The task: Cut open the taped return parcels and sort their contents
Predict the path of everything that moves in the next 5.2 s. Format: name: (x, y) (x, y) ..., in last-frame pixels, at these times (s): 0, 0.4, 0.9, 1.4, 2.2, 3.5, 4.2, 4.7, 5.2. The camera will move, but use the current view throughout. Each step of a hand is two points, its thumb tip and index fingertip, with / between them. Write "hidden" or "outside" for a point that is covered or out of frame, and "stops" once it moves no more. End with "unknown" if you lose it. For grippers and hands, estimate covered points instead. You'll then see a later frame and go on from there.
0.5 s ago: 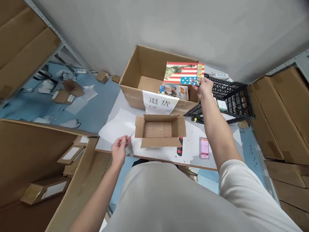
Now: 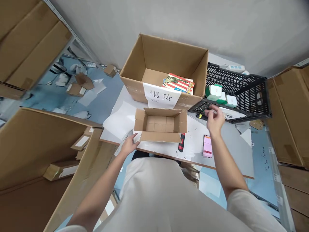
small open cardboard box: (161, 125) (161, 125) (158, 132) (159, 132) outside hidden hidden hidden hidden
white packing paper: (121, 121) (121, 121) (121, 120) (127, 116) (223, 191) hidden hidden hidden hidden
taped parcel with wide white label: (62, 170) (62, 170) (62, 170) (62, 170) (62, 170) (62, 170) (62, 170) (62, 170) (68, 168)
left hand: (139, 142)/(138, 134) (147, 140)/(147, 133) (137, 139)/(133, 127) (123, 123)/(125, 124) (198, 231)/(210, 216) (80, 152)/(80, 150) (53, 188)/(55, 187) (71, 168)/(63, 171) (64, 176)/(60, 184)
right hand: (206, 111)/(207, 106) (171, 139)/(174, 132) (168, 146)/(178, 137) (174, 151)/(178, 146) unknown

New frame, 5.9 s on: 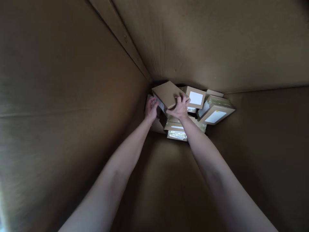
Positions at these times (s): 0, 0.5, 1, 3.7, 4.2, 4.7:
taped parcel with wide white label: (169, 96) (188, 136) hidden outside stops
taped parcel with narrow white label: (180, 125) hidden hidden hidden hidden outside
left hand: (155, 100)/(154, 97) (181, 130)/(174, 124) unknown
right hand: (165, 109)/(174, 97) (230, 150)/(230, 139) unknown

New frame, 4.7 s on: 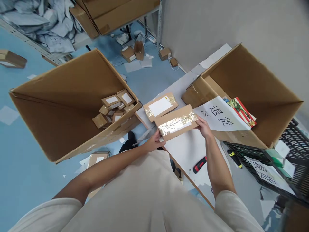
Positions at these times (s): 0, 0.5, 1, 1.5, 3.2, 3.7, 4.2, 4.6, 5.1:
small taped parcel with white labels: (126, 98) (126, 98) (126, 98) (125, 98) (103, 100) (81, 103) (183, 131) (208, 158) (197, 154)
left hand: (167, 144)/(165, 127) (154, 138)/(154, 125) (102, 120)/(103, 119) (123, 100)/(119, 94) (98, 104)/(96, 105) (62, 109)/(54, 101) (145, 157)/(146, 119) (201, 157)/(202, 143) (192, 153)/(191, 139)
right hand: (195, 120)/(193, 116) (190, 112)/(191, 109) (114, 98)/(116, 96) (125, 97)/(121, 93) (108, 102)/(111, 98) (92, 98)/(96, 90) (227, 160)/(230, 140) (223, 184)/(223, 176) (209, 174)/(209, 169)

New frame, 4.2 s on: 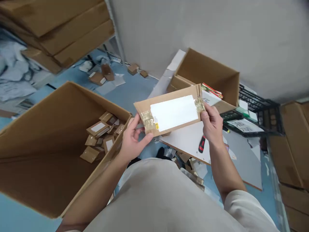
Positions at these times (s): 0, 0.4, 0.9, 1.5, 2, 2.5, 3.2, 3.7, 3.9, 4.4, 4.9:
small taped parcel with white labels: (171, 111) (202, 133) (194, 135) (194, 136) (194, 135) (196, 135) (193, 135) (198, 135) (198, 133) (195, 133) (195, 134)
left hand: (153, 134)/(143, 111) (195, 133)/(191, 123) (188, 135)/(183, 126) (186, 138)/(179, 130) (184, 139)/(180, 133) (185, 128)/(182, 129) (181, 140)/(180, 135) (188, 129)/(184, 131) (186, 127)/(184, 130) (183, 137)/(181, 134) (185, 129)/(182, 132)
right hand: (202, 113)/(200, 102) (218, 144)/(217, 140) (208, 144)/(207, 142) (202, 145)/(206, 141) (203, 146)/(205, 138) (205, 141)/(203, 138) (200, 152)/(200, 144) (210, 138)/(205, 140) (211, 137)/(204, 139) (202, 146)/(202, 140) (206, 138)/(203, 142)

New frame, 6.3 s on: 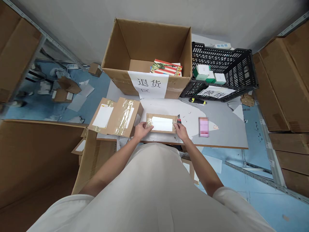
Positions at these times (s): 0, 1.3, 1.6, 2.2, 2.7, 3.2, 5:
red and black utility knife: (179, 119) (182, 107) (156, 118) (152, 116) (161, 118) (189, 125) (176, 118)
left hand: (153, 127)/(148, 125) (156, 135)/(159, 130) (153, 133)/(159, 129) (154, 131)/(158, 129) (153, 132)/(158, 129) (154, 133)/(158, 129) (157, 124)/(155, 116)
right hand: (174, 124)/(173, 126) (180, 120)/(180, 110) (167, 126)/(156, 122) (168, 125)/(157, 121) (177, 125)/(167, 122) (198, 136)/(189, 126) (174, 125)/(172, 121)

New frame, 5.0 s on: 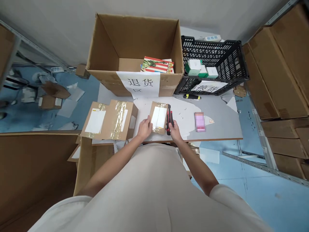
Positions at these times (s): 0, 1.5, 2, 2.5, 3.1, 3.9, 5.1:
small taped parcel with white labels: (159, 118) (159, 120) (160, 121) (161, 121) (159, 121) (158, 125) (159, 119)
red and black utility knife: (169, 119) (184, 124) (183, 125) (186, 133) (178, 123) (176, 129) (158, 120)
left hand: (153, 124)/(150, 116) (158, 129)/(155, 112) (161, 131)/(157, 113) (161, 131)/(157, 113) (150, 131)/(146, 124) (144, 137)/(144, 128) (150, 130)/(155, 127)
right hand: (170, 123)/(168, 119) (184, 128)/(186, 120) (185, 131)/(183, 122) (190, 139)/(186, 130) (178, 126)/(178, 126) (175, 131)/(176, 130) (166, 120)/(156, 118)

